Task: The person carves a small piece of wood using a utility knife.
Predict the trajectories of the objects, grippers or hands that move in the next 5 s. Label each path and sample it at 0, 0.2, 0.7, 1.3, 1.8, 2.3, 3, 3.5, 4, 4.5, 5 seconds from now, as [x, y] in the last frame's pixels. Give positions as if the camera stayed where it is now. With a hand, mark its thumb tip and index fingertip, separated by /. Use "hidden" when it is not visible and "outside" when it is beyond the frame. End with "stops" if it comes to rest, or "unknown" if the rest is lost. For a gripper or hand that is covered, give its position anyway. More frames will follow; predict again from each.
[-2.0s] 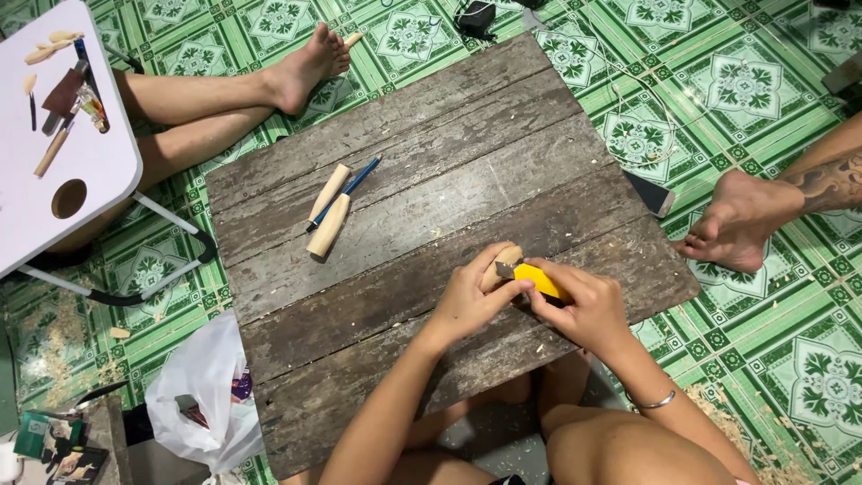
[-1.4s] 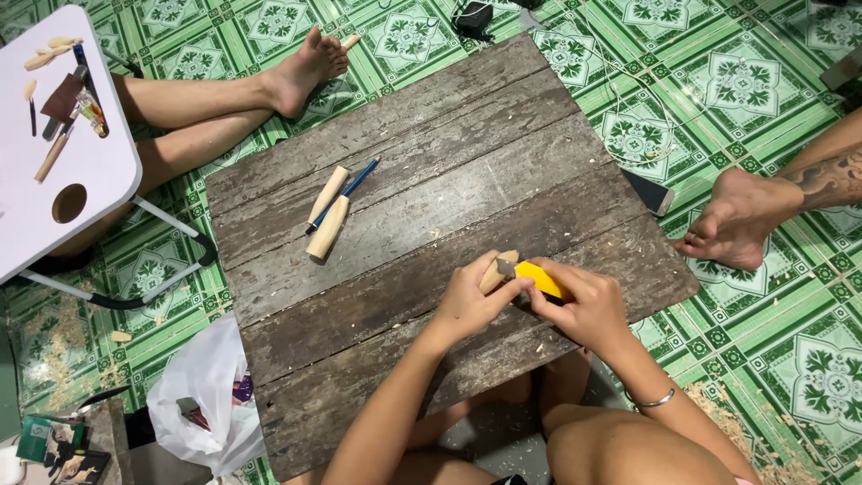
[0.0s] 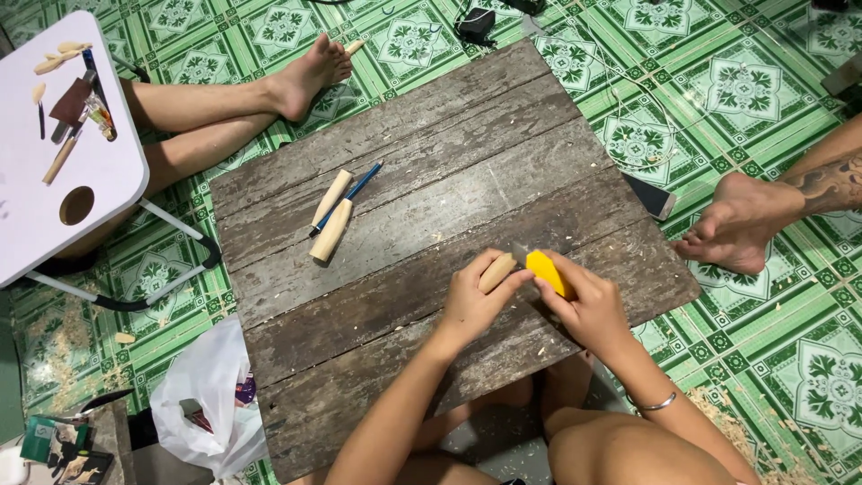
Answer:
yellow utility knife: [547, 273] [540, 285] [544, 277] [536, 289] stops
left hand: [531, 273]/[518, 264] [528, 286]/[519, 257] [528, 282]/[525, 246] [528, 290]/[528, 249] [529, 288]/[519, 254] [531, 293]/[516, 251] [529, 287]/[518, 259] [528, 286]/[516, 257] [538, 290]/[523, 265] [535, 286]/[524, 257] [531, 287]/[517, 253]
right hand: [537, 283]/[541, 259] [531, 296]/[533, 272] [533, 288]/[537, 264] [526, 299]/[528, 276] stops

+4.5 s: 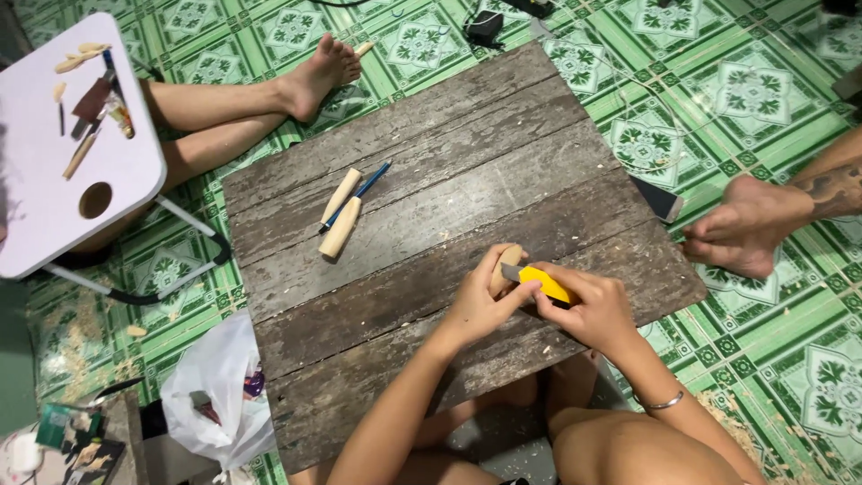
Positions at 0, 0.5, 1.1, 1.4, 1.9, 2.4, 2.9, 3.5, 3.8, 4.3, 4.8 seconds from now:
yellow utility knife: [547, 284] [545, 283] [548, 285] [557, 275] [549, 286] [546, 285] [544, 287] [551, 280] [568, 270] [550, 281] [544, 282]
left hand: [541, 285]/[530, 256] [537, 286]/[524, 252] [537, 291]/[519, 274] [534, 277]/[514, 289] [534, 288]/[519, 280] [537, 288]/[516, 282] [536, 290]/[521, 280] [538, 278]/[512, 288] [535, 292]/[521, 258] [513, 275]/[521, 248] [527, 281]/[523, 260]
right hand: [538, 294]/[540, 271] [535, 294]/[538, 271] [537, 295]/[538, 271] [542, 282]/[546, 257] [536, 293]/[537, 273] [535, 293]/[533, 269] [535, 297]/[533, 273] [539, 290]/[540, 262] [558, 275]/[562, 248] [540, 292]/[544, 267] [535, 290]/[537, 266]

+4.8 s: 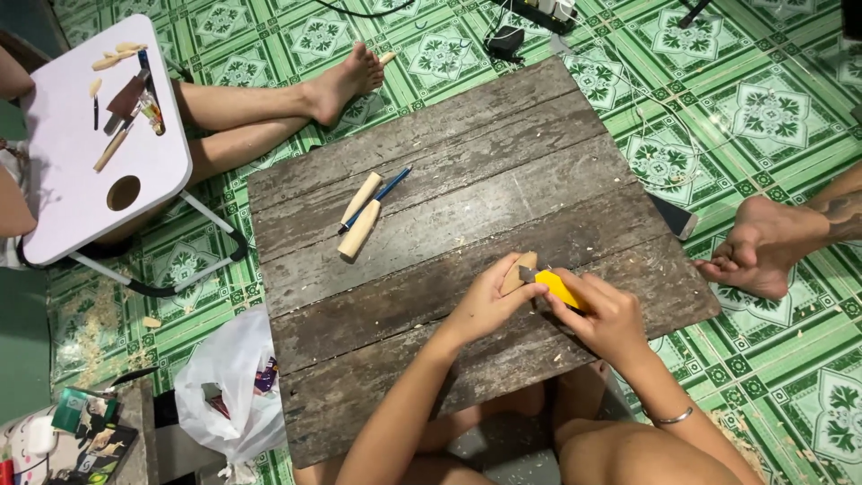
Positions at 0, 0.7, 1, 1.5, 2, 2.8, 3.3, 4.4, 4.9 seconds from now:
left hand: [542, 288]/[539, 267] [548, 288]/[537, 275] [551, 280]/[540, 271] [548, 295]/[538, 276] [547, 291]/[535, 274] [548, 295]/[533, 282] [554, 288]/[537, 272] [552, 290]/[535, 275] [547, 294]/[533, 284]

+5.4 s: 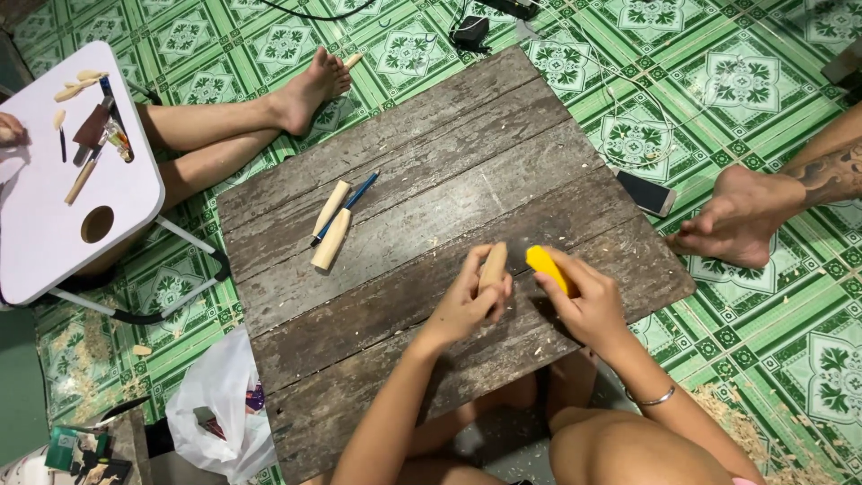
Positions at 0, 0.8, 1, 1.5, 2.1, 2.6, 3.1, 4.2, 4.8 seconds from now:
yellow utility knife: [550, 271] [528, 284] [528, 284] [533, 282] [536, 277] [529, 284] [555, 267] [531, 279] [526, 286]
left hand: [499, 284]/[502, 250] [512, 284]/[499, 231] [514, 284]/[501, 229] [521, 278]/[496, 221] [521, 275]/[508, 228] [513, 284]/[499, 227] [528, 282]/[509, 233] [514, 277]/[496, 234] [516, 286]/[501, 240]
right hand: [540, 277]/[543, 253] [524, 295]/[519, 270] [523, 296]/[519, 269] [524, 293]/[522, 263] [524, 285]/[522, 255] [522, 293]/[517, 266] [546, 270]/[547, 242] [520, 287]/[520, 257] [524, 296]/[519, 267]

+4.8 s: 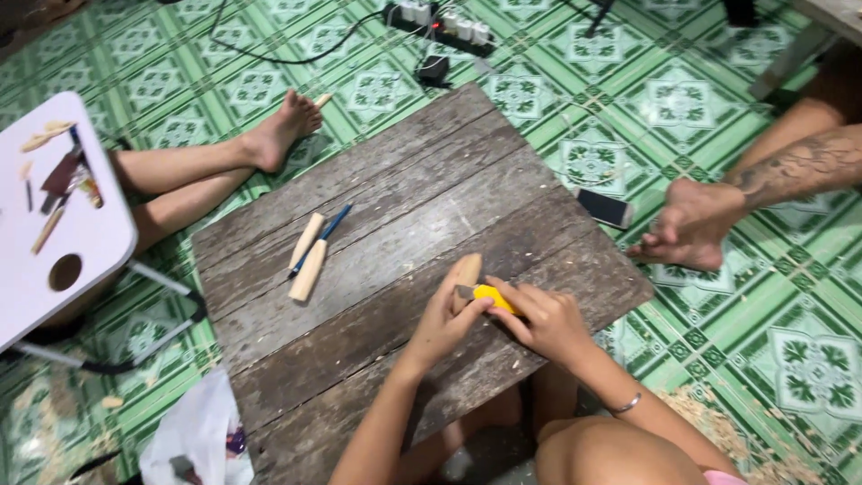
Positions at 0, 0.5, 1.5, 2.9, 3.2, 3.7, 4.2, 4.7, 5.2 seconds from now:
left hand: [488, 301]/[471, 258] [488, 300]/[472, 248] [494, 305]/[470, 249] [491, 306]/[470, 245] [491, 304]/[470, 250] [492, 300]/[475, 245] [492, 303]/[478, 255] [477, 289]/[464, 247] [480, 290]/[469, 240]
right hand: [496, 310]/[489, 283] [491, 309]/[484, 283] [499, 306]/[494, 280] [498, 310]/[492, 288] [499, 309]/[493, 284] [497, 307]/[493, 284] [495, 309]/[487, 278] [516, 323]/[505, 288] [517, 322]/[510, 276]

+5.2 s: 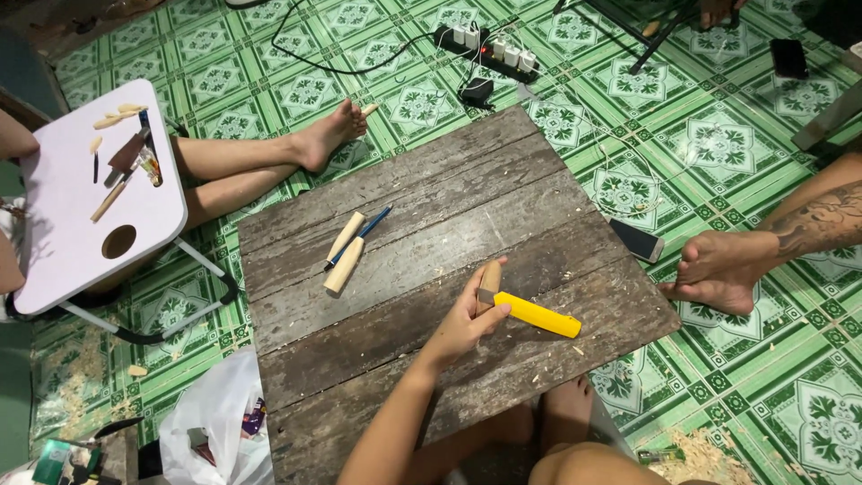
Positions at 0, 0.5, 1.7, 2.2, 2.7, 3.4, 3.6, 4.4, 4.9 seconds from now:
yellow utility knife: [533, 314] [520, 306] [522, 314] [528, 309] [524, 319] [539, 310] [563, 294] [527, 322] [529, 320]
left hand: [509, 306]/[503, 257] [509, 312]/[499, 266] [512, 316]/[490, 263] [520, 311]/[508, 278] [515, 325]/[499, 270] [514, 326]/[508, 267] [486, 295]/[496, 271] [511, 325]/[496, 269] [517, 327]/[502, 267]
right hand: [544, 340]/[542, 295] [524, 323]/[528, 291] [521, 334]/[519, 300] [527, 326]/[523, 295] [523, 331]/[519, 307] [533, 326]/[541, 304] [557, 303]/[561, 278] [523, 334]/[520, 309] [526, 332]/[524, 309]

